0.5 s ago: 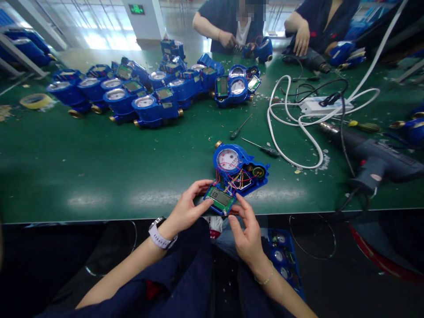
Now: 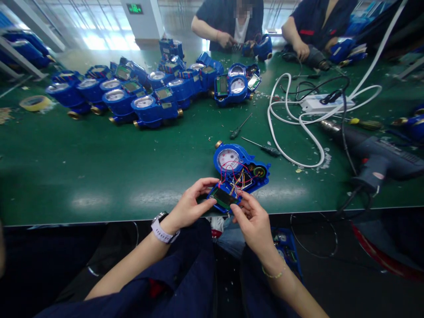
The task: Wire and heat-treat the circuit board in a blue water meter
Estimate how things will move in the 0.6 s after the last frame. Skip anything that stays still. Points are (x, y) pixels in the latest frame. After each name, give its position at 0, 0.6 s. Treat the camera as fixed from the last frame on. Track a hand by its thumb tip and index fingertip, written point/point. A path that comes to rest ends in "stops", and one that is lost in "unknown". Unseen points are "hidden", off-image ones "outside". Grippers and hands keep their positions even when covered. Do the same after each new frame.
left hand: (217, 200)/(218, 181) (224, 192)/(226, 190)
right hand: (232, 205)/(233, 192) (243, 204)/(241, 191)

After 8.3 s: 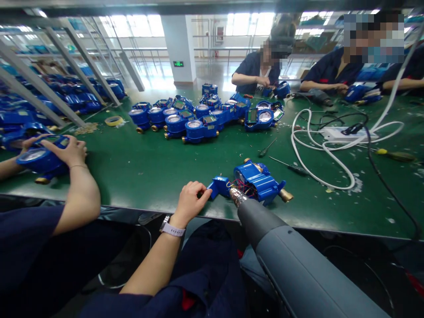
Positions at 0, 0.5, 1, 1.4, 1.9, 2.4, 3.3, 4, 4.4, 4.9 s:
LCD circuit board in blue holder: (219, 186) (221, 191) (221, 191) (221, 191) (221, 191) (223, 193) (232, 205) (236, 205) (243, 206) (243, 210)
gray heat gun: hidden hidden (170, 175) (123, 163) (119, 157) (164, 155) stops
left hand: (210, 190)/(205, 196) (201, 196)/(197, 201) (162, 206)/(162, 214) (139, 231)/(140, 241) (172, 223)/(173, 228) (223, 201)/(220, 181) (234, 211)/(233, 203) (239, 209)/(237, 201) (242, 209)/(240, 200) (242, 211)/(241, 203)

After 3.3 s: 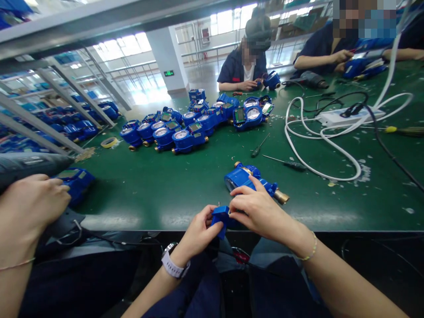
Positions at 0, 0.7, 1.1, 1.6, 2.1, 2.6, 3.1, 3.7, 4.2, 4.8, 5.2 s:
LCD circuit board in blue holder: (221, 217) (225, 217) (231, 218) (233, 221) (235, 224) (235, 224) (228, 220) (235, 207) (233, 204) (241, 207) (240, 209)
left hand: (224, 224)/(224, 214) (228, 222)/(228, 211) (230, 222)/(231, 210) (231, 224)/(233, 213) (231, 225)/(234, 213) (232, 226)/(234, 213) (226, 223)/(226, 211) (233, 212)/(231, 201) (232, 208)/(235, 194) (244, 198)/(244, 204) (242, 197)/(243, 203)
right hand: (230, 214)/(234, 215) (234, 207)/(230, 207) (243, 199)/(235, 200) (247, 227)/(244, 223) (250, 218)/(250, 223) (253, 216)/(254, 220) (246, 222)/(248, 225) (256, 202)/(257, 199) (251, 207)/(248, 210) stops

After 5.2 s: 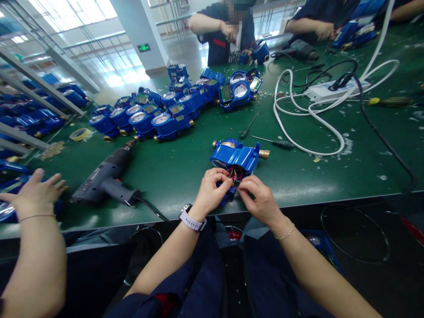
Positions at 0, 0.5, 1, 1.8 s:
gray heat gun: (105, 174) (105, 174) (105, 174) (129, 192)
left hand: (230, 180)/(231, 186) (204, 175)/(206, 170) (139, 200)/(127, 189) (189, 239)/(184, 220)
right hand: (241, 188)/(239, 193) (231, 202)/(238, 190) (242, 192)/(244, 185) (138, 214)/(144, 178)

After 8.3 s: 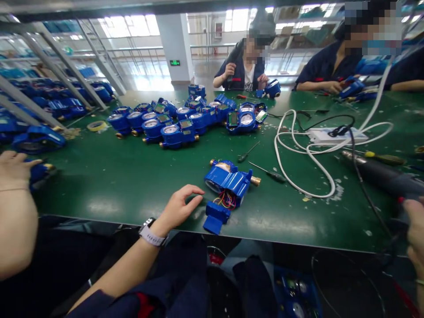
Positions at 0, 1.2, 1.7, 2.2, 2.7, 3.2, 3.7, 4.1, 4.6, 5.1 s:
LCD circuit board in blue holder: (216, 216) (216, 216) (216, 216) (216, 216) (216, 216) (216, 216) (216, 216) (216, 216) (204, 212) (204, 213)
left hand: (201, 197)/(203, 195) (212, 202)/(212, 206) (209, 203)/(211, 205) (209, 204)/(209, 208) (207, 204)/(209, 207) (209, 202)/(209, 206) (210, 203)/(213, 202) (208, 201)/(208, 205) (207, 195)/(207, 197) (208, 200)/(206, 202)
right hand: (395, 202)/(402, 193) (217, 200)/(217, 204) (213, 205)/(213, 204) (215, 205)/(211, 197) (214, 205)/(211, 194) (213, 205)/(211, 206) (212, 203)/(211, 206) (218, 206)/(219, 209) (213, 202)/(211, 202) (210, 202)/(209, 201)

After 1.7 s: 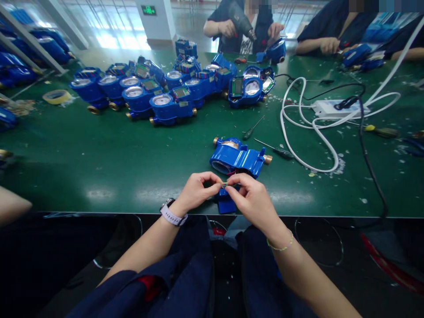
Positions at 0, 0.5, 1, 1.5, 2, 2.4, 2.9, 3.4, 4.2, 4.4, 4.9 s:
LCD circuit board in blue holder: (227, 201) (227, 201) (227, 201) (227, 201) (227, 201) (227, 201) (216, 195) (217, 196) (212, 199) stops
left hand: (221, 185)/(222, 188) (222, 187)/(222, 190) (220, 186)/(221, 189) (222, 185)/(221, 188) (223, 186)/(225, 184) (222, 184)/(220, 188) (220, 177)/(219, 179) (221, 182)/(218, 184) (224, 187)/(226, 188) stops
right hand: (227, 188)/(226, 186) (228, 187)/(224, 179) (227, 187)/(223, 176) (227, 187)/(224, 188) (226, 185)/(224, 188) (232, 188)/(233, 191) (228, 184)/(225, 185) (224, 185)/(222, 183) (227, 185)/(227, 185) (228, 185)/(229, 187) (230, 187)/(230, 191)

